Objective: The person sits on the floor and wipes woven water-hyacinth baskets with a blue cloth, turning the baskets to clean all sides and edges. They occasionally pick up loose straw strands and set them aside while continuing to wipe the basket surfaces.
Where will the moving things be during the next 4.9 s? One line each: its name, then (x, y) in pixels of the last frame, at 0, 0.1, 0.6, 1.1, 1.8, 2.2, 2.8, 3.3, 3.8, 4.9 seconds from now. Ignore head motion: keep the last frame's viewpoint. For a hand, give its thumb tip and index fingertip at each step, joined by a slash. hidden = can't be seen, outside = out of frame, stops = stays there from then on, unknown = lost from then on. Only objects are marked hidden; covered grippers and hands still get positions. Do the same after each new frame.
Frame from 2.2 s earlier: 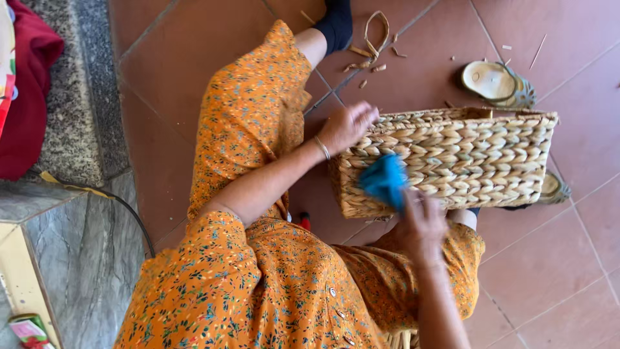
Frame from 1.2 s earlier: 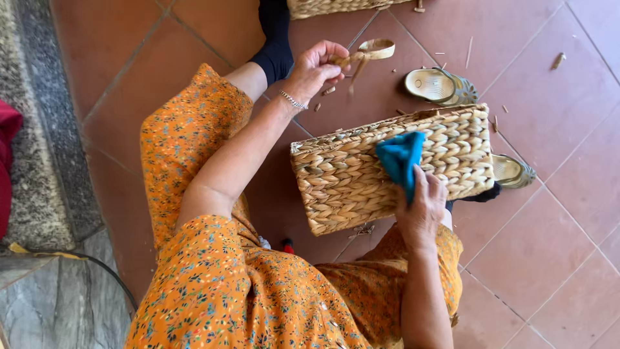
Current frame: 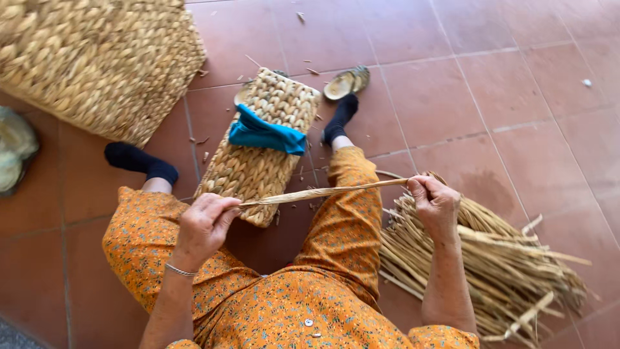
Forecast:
blue cloth: (265, 134) (265, 134) (265, 134) (265, 134) (262, 119) (263, 115) (233, 198) (257, 115) (289, 77) (267, 143)
loose straw strand: (325, 192) (342, 203) (422, 255) (471, 272) hidden hidden hidden hidden hidden hidden
left hand: (239, 208)/(236, 201) (259, 217)/(260, 209) (334, 263)/(340, 248) (278, 234)/(282, 225) (220, 190)/(204, 181) (219, 194)/(201, 183) (197, 186)/(197, 190) (198, 184)/(200, 191) (201, 183)/(206, 191) (207, 179)/(210, 187)
right hand: (410, 181)/(411, 178) (426, 197)/(430, 195) (521, 285)/(519, 284) (502, 290)/(505, 284) (271, 152)/(268, 131) (267, 133)/(271, 120) (251, 215)/(249, 206) (268, 138)/(264, 134) (299, 102)/(288, 79) (295, 157)/(276, 147)

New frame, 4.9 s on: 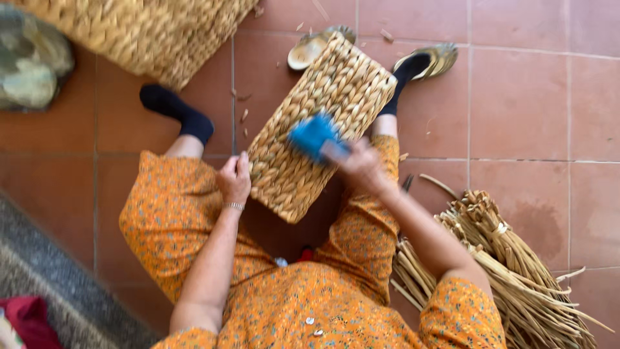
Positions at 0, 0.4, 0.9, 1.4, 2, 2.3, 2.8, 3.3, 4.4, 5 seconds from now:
small woven water-hyacinth basket: (318, 128) (321, 132) (314, 128) (321, 123) (325, 128) (317, 142) (320, 140) (328, 129) (329, 129) (324, 131)
blue cloth: (317, 138) (301, 153) (383, 58) (345, 73) (330, 130) (343, 118) (389, 102) (296, 115) (300, 143) (351, 76)
left hand: (244, 154)/(244, 161) (238, 154)/(242, 165) (242, 152)/(244, 165) (243, 151)/(244, 166) (242, 150)/(244, 164) (240, 152)/(244, 164) (246, 151)/(251, 158) (258, 135)/(256, 134) (211, 115)/(237, 103) (218, 116)/(239, 104)
right hand: (343, 158)/(326, 145) (329, 181)/(305, 167) (378, 83)/(386, 56) (366, 100)/(350, 84) (364, 153)/(343, 143) (356, 147)/(343, 128) (391, 109)/(395, 84) (327, 136)/(310, 126) (324, 172)/(309, 159) (361, 110)/(352, 91)

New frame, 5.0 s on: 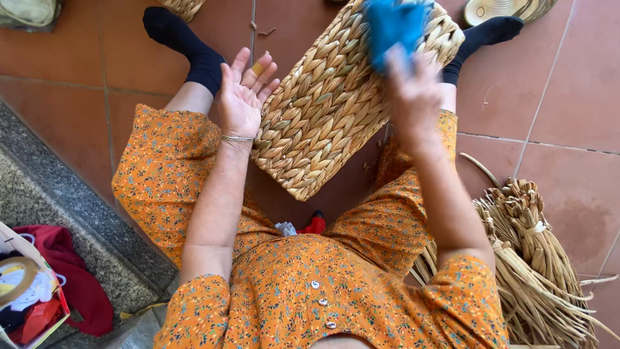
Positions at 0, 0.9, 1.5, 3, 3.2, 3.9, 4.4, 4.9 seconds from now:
small woven water-hyacinth basket: (351, 95) (357, 88) (349, 101) (322, 105) (314, 100) (307, 96) (297, 83) (298, 60)
blue cloth: (395, 31) (291, 157) (323, 130) (317, 173) (344, 89) outside (268, 111) (242, 184)
left hand: (221, 66)/(248, 49) (243, 66)/(257, 58) outside/(327, 7) (224, 130)/(236, 127) (227, 125)/(235, 134) (237, 104)/(250, 117) (223, 84)/(239, 99) (221, 66)/(235, 81)
right hand: (401, 76)/(394, 51) (327, 176)/(307, 166) (350, 161)/(338, 151) (356, 206)/(337, 187) (373, 134)/(370, 111) (386, 22)/outside (330, 128)/(298, 120) (298, 190)/(258, 191)

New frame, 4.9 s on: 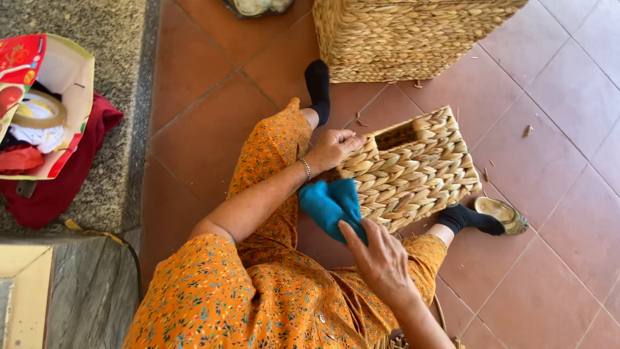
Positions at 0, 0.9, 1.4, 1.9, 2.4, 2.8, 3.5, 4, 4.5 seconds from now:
small woven water-hyacinth basket: (407, 170) (395, 193) (395, 195) (392, 196) (397, 179) (393, 178) (410, 180) (392, 181) (391, 182)
blue cloth: (333, 207) (484, 158) (405, 196) (496, 212) (370, 175) (458, 162) (371, 174) (475, 167) (479, 171)
left hand: (364, 139)/(356, 150) (383, 169)/(376, 181) (382, 165)/(364, 175) (404, 167)/(387, 176) (373, 131)/(364, 136) (382, 134)/(357, 145) (372, 124)/(357, 143) (364, 136)/(349, 148) (355, 136)/(343, 149)
right hand: (362, 239)/(349, 220) (482, 181)/(496, 167) (419, 232)/(418, 217) (485, 208)/(519, 212) (374, 211)/(378, 188) (436, 193)/(450, 172) (375, 213)/(377, 186) (453, 195)/(471, 176) (460, 187)/(490, 172)

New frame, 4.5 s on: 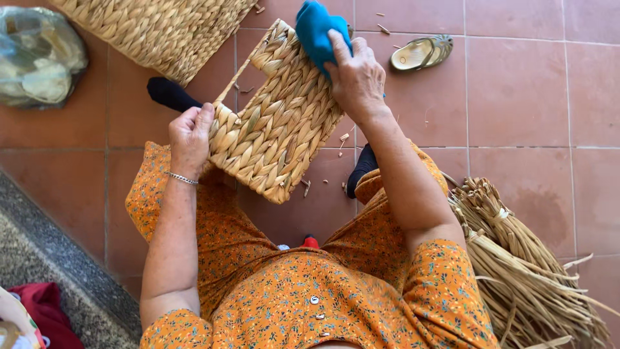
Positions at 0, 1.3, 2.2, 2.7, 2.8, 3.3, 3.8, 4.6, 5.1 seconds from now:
small woven water-hyacinth basket: (279, 111) (277, 112) (294, 104) (288, 108) (279, 96) (268, 110) (268, 110) (284, 142) (310, 122)
blue cloth: (322, 34) (335, 41) (237, 181) (268, 85) (233, 175) (297, 77) (334, 55) (393, 83) (298, 119)
left hand: (209, 107)/(214, 125) (207, 104)/(214, 120) (225, 112)/(234, 126) (222, 103)/(229, 119) (209, 99)/(219, 111) (207, 102)/(212, 112) (202, 100)/(206, 110) (277, 78)/(265, 95) (231, 149)/(236, 150)
right hand: (324, 62)/(327, 26) (330, 57)/(332, 23) (267, 186)/(238, 177) (299, 116)/(277, 96) (277, 176)/(246, 167) (325, 105)/(305, 84) (338, 74)/(337, 45) (394, 69)/(390, 53) (317, 144)/(310, 118)

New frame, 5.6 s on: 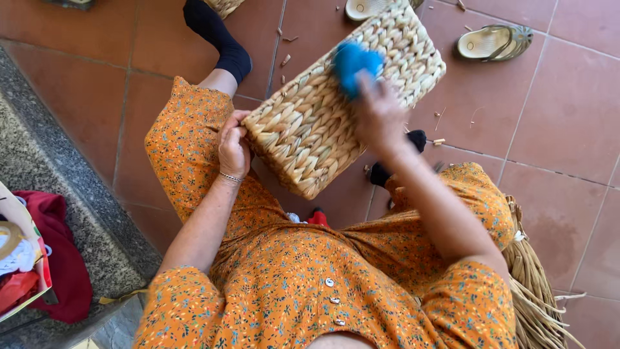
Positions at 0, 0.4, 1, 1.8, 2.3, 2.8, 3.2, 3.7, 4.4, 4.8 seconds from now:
small woven water-hyacinth basket: (344, 99) (341, 106) (347, 97) (306, 57) (302, 60) (317, 55) (325, 60) (332, 55) stops
blue cloth: (356, 67) (355, 76) (288, 123) (372, 26) (285, 89) (342, 52) (418, 22) (286, 88) (309, 72) (362, 31)
left hand: (242, 128)/(253, 115) (236, 118)/(244, 108) (247, 103)/(246, 101) (239, 38)/(233, 44) (227, 31)/(216, 32) (261, 81)/(241, 84) (258, 92)/(240, 87) (253, 92)/(240, 87) stops
right hand: (365, 103)/(361, 77) (373, 98)/(365, 76) (322, 139)/(299, 128) (373, 52)/(380, 15) (306, 116)/(291, 91) (348, 85)/(341, 55) (411, 44)/(428, 9) (320, 106)/(297, 89) (338, 94)/(324, 75) (354, 66)/(363, 34)

